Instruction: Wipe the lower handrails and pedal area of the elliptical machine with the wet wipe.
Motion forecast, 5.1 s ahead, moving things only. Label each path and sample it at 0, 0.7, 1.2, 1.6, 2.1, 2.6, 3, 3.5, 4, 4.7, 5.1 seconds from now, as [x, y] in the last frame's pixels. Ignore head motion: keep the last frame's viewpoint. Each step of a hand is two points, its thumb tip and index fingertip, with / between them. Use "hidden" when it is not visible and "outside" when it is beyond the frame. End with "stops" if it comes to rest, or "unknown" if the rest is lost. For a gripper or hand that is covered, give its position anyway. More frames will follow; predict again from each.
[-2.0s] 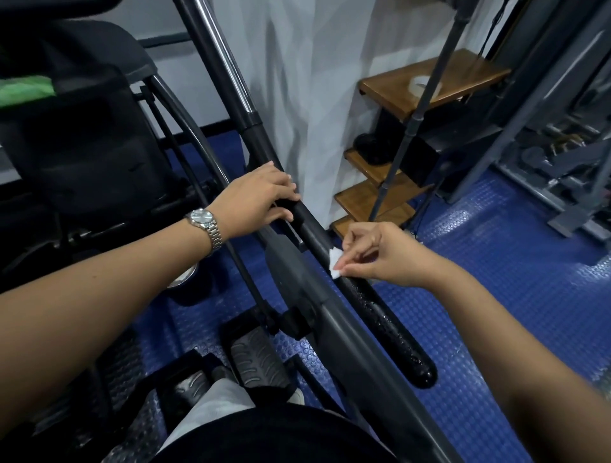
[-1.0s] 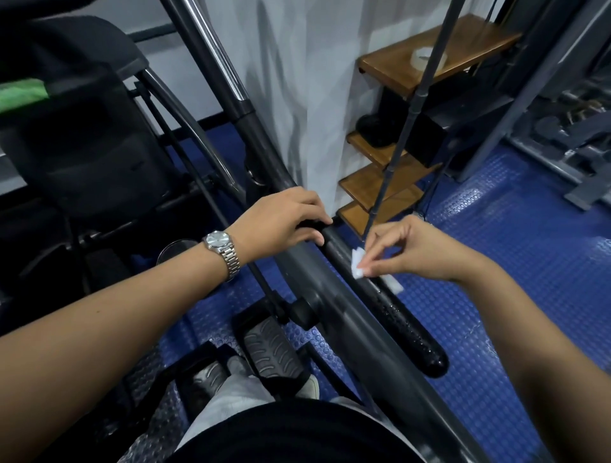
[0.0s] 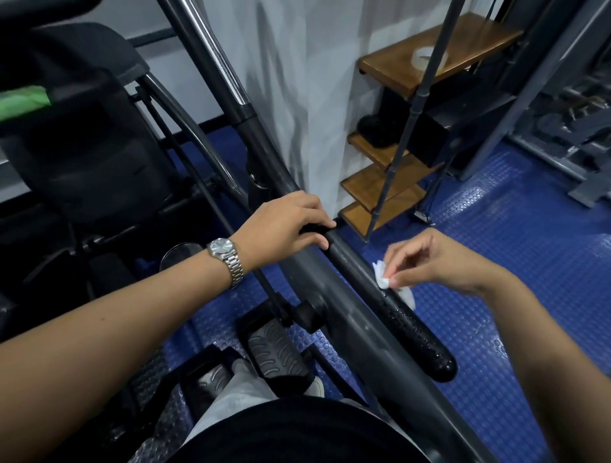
white wet wipe: [381, 275] [376, 266] [390, 284] [389, 294] [384, 295] [369, 284] [375, 288] [399, 318] [389, 302] [380, 295] [387, 295]
left hand: [332, 243]/[335, 223] [333, 242]/[336, 223] [332, 243]/[335, 224] [355, 265]/[356, 245] [354, 265]/[356, 243] [356, 265]/[356, 243] [355, 268]/[356, 244] [355, 268]/[356, 243] [356, 266]/[356, 243] [357, 273]/[354, 244] [356, 275]/[354, 245]
right hand: [385, 286]/[385, 280] [382, 279]/[380, 274] [391, 296]/[393, 296] [393, 304]/[387, 306] [385, 306]/[380, 309] [369, 298]/[365, 302] [375, 302]/[371, 307] [405, 332]/[404, 337] [393, 312]/[394, 315] [388, 308]/[382, 310] [393, 310]/[391, 309]

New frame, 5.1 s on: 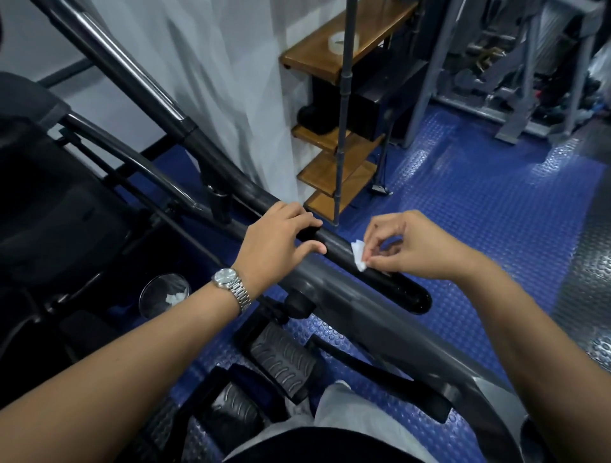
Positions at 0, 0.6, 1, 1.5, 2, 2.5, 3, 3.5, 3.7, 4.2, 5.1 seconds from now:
white wet wipe: [359, 255] [373, 261] [387, 266] [382, 259] [412, 275] [416, 286] [386, 272] [376, 282] [402, 304] [391, 299] [416, 330]
left hand: [328, 247]/[320, 222] [329, 245]/[321, 218] [334, 248]/[320, 215] [332, 248]/[319, 214] [330, 249]/[319, 214] [330, 248]/[319, 214] [331, 248]/[317, 214] [331, 248]/[317, 213] [330, 248]/[315, 214] [330, 249]/[315, 215] [269, 301]/[275, 270]
right hand: [367, 266]/[365, 265] [379, 268]/[379, 271] [391, 274]/[395, 275] [383, 269]/[388, 269] [417, 282]/[418, 280] [422, 293]/[425, 292] [389, 280]/[390, 281] [380, 291]/[379, 297] [408, 309]/[409, 317] [399, 303]/[400, 309] [424, 316]/[430, 329]

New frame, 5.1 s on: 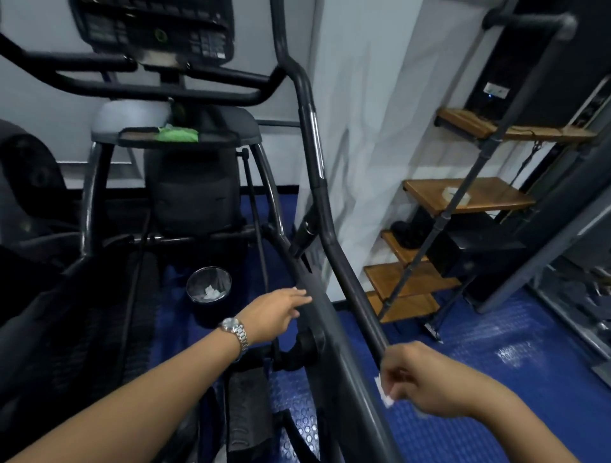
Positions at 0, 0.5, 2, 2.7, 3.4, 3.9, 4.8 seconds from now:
white wet wipe: [384, 391] [283, 306] [323, 196] [335, 262] [257, 228] [169, 218] [170, 199]
left hand: [297, 307]/[313, 292] [269, 283]/[267, 287] [307, 188]/[320, 166] [295, 186]/[321, 163] [255, 194]/[262, 193] [168, 211]/[169, 206] [169, 200]/[167, 193]
right hand: [396, 387]/[394, 396] [287, 285]/[281, 288] [324, 204]/[317, 201] [333, 264]/[335, 266] [260, 228]/[256, 217] [171, 218]/[170, 220] [174, 203]/[172, 198]

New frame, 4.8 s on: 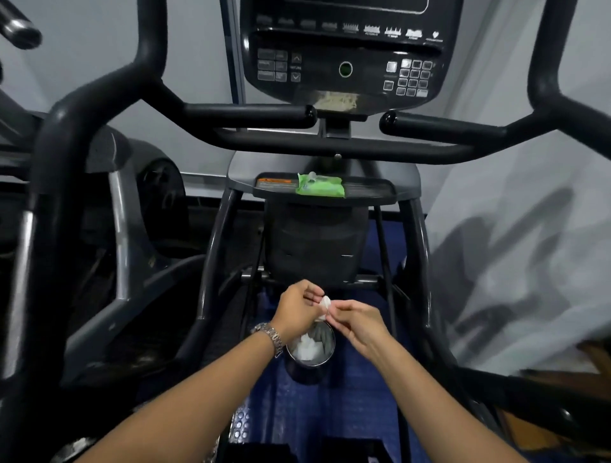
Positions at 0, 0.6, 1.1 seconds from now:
left hand: [324, 310]/[322, 296] [317, 294]/[315, 296] [300, 299]/[301, 297]
right hand: [329, 313]/[329, 308] [318, 295]/[317, 294] [322, 300]/[316, 297]

